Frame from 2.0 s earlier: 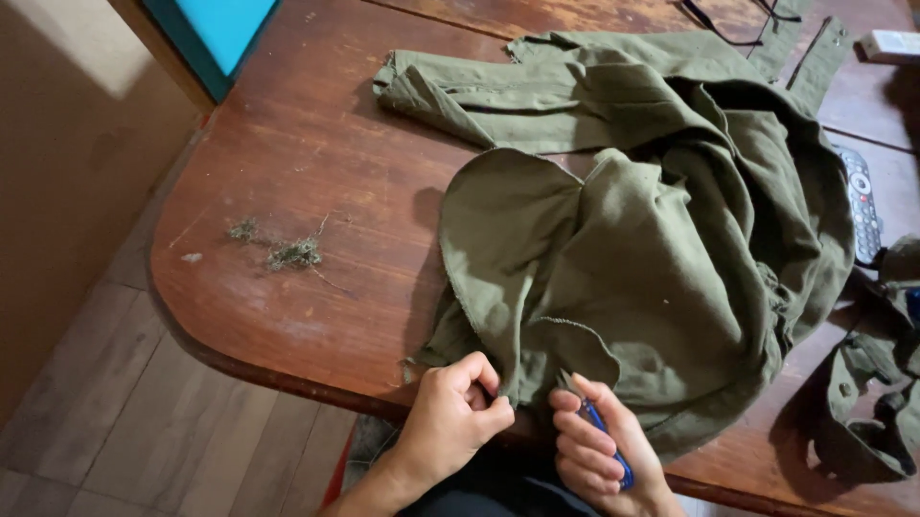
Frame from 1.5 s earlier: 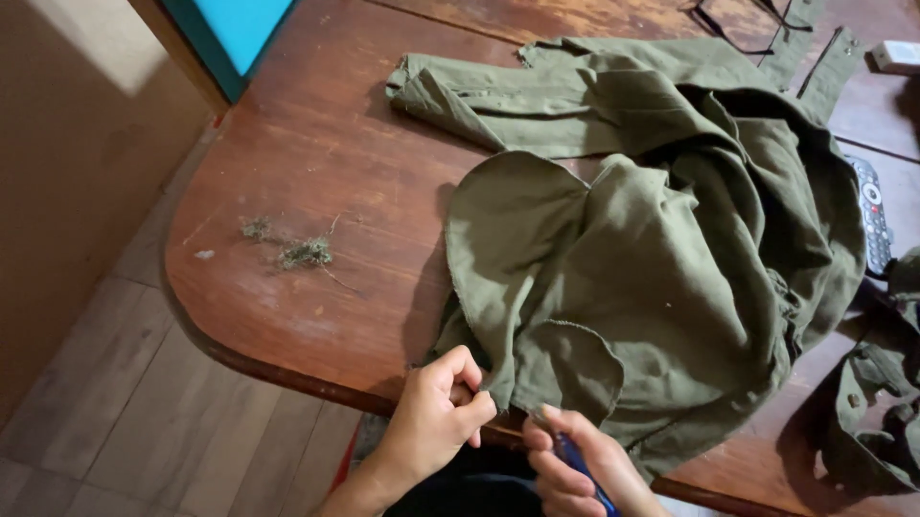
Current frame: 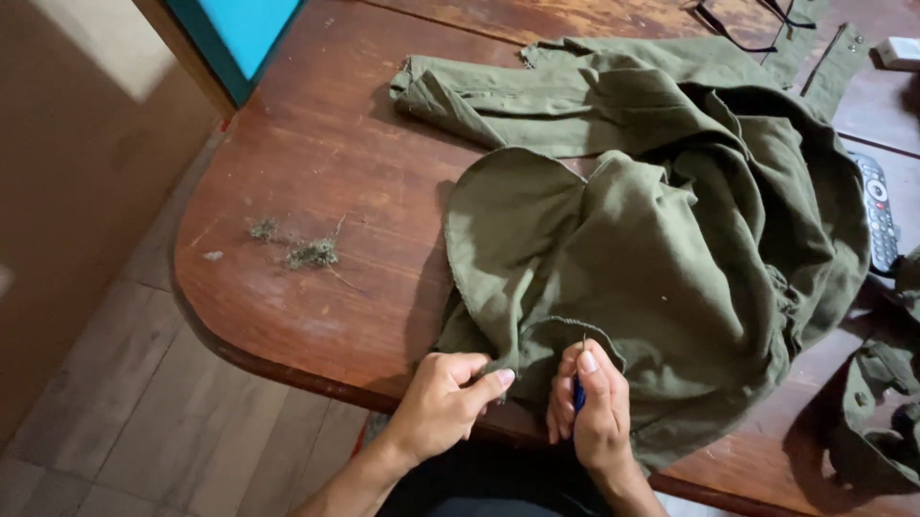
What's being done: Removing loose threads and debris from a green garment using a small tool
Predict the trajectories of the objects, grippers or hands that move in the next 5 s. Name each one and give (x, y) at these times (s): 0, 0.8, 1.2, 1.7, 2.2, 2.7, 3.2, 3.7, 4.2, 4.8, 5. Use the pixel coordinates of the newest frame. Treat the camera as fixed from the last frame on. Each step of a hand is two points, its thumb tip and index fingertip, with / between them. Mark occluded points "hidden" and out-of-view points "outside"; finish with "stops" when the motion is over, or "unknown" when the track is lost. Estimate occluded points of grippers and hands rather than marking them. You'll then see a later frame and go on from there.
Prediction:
blue-handled thread snips: (579, 391) (562, 439) (561, 433) (557, 429) (552, 430) (555, 431) (553, 426) (550, 426) stops
left hand: (511, 373)/(490, 407) (508, 371)/(503, 384) (507, 370)/(493, 387) (507, 371)/(495, 385) (507, 372)/(488, 393) (505, 369)/(501, 383) (505, 372)/(490, 387) stops
right hand: (585, 353)/(564, 373) (536, 387)/(528, 424) (533, 386)/(531, 419) (533, 383)/(531, 415) (526, 383)/(528, 414) (531, 385)/(529, 416) (531, 381)/(529, 410) (528, 380)/(527, 408) (526, 389)/(529, 420) stops

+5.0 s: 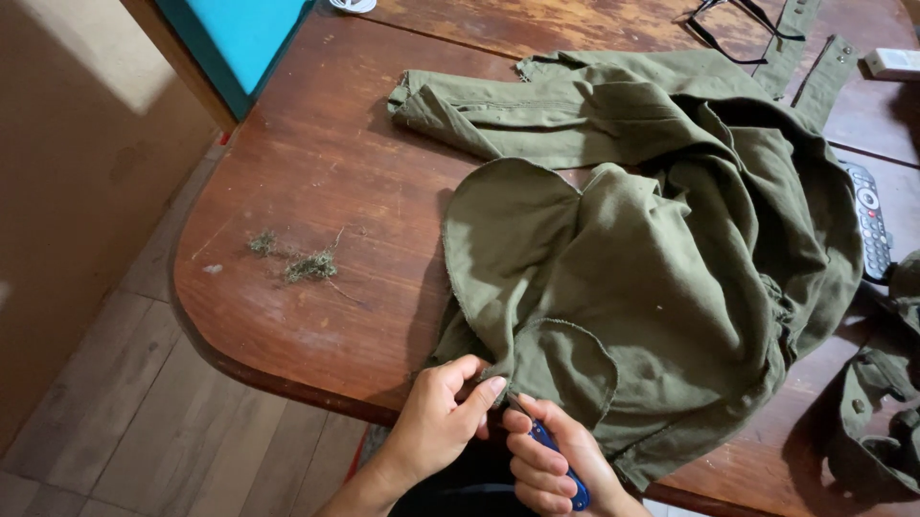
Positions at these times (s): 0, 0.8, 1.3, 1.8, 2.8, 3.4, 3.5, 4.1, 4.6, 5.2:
blue-handled thread snips: (546, 442) (547, 445) (547, 436) (548, 435) (548, 436) (542, 440) (542, 440) (539, 439) (573, 410) (575, 403)
left hand: (503, 381)/(493, 397) (496, 376)/(481, 381) (489, 367)/(475, 377) (496, 374)/(478, 383) (486, 369)/(474, 377) (487, 369)/(476, 375) (489, 370)/(473, 378) (489, 368)/(475, 378) (498, 387)/(464, 399) (494, 383)/(467, 399)
right hand: (522, 398)/(525, 429) (523, 400)/(527, 430) (523, 393)/(528, 420) (526, 392)/(527, 420) (525, 392)/(529, 420) (518, 398)/(523, 425) (516, 398)/(521, 425) (513, 397)/(519, 425) (574, 369)/(557, 396) (581, 363)/(561, 391)

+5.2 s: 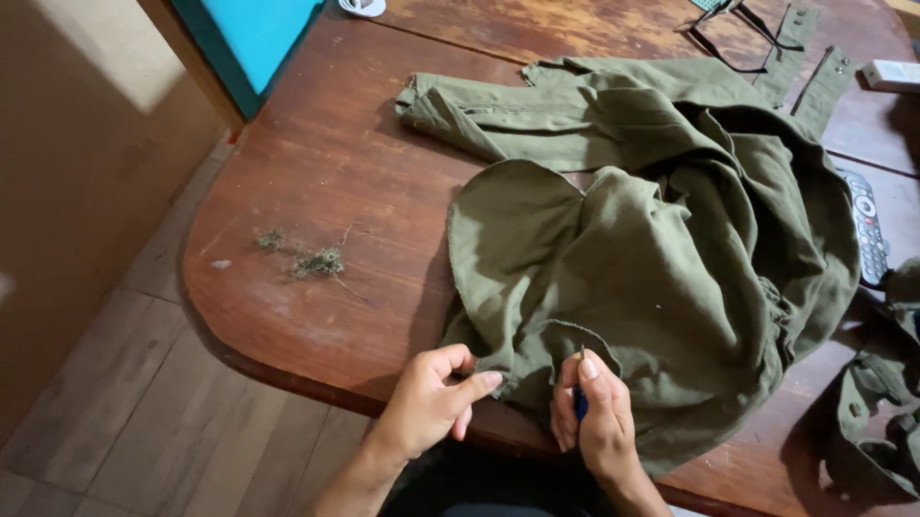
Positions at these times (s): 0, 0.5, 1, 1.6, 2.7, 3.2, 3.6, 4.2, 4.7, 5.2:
blue-handled thread snips: (579, 398) (563, 448) (555, 444) (547, 439) (550, 429) (548, 428) (542, 427) stops
right hand: (586, 359)/(566, 386) (533, 398)/(529, 437) (523, 398)/(523, 431) (518, 394)/(519, 425) (522, 386)/(525, 414) (523, 388)/(527, 413) (517, 387)/(520, 412) (518, 386)/(523, 411) (520, 385)/(525, 411) (516, 383)/(518, 410)

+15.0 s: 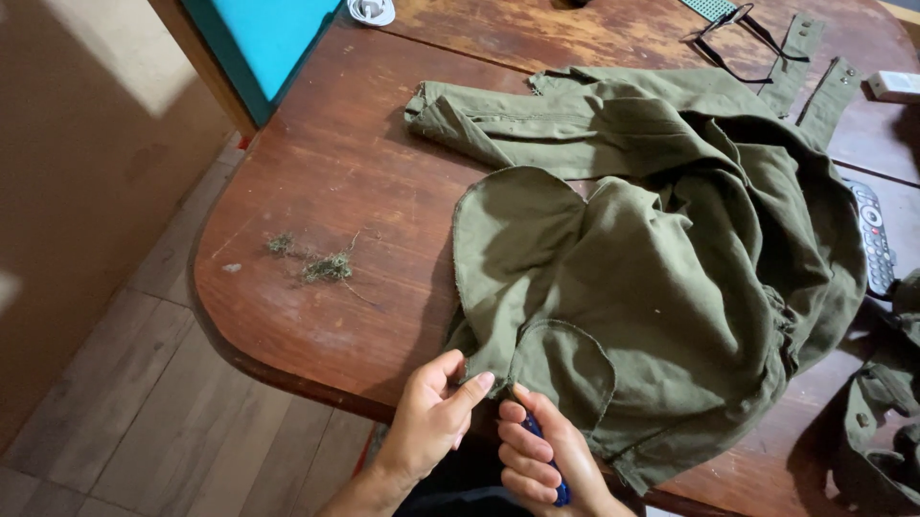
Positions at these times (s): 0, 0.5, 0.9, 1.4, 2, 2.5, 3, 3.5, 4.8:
left hand: (491, 375)/(460, 392) (488, 368)/(456, 383) (484, 365)/(454, 380) (486, 363)/(464, 381) (484, 374)/(463, 387) (486, 380)/(461, 397) (485, 371)/(462, 389) (484, 369)/(461, 385) (483, 388)/(463, 415)

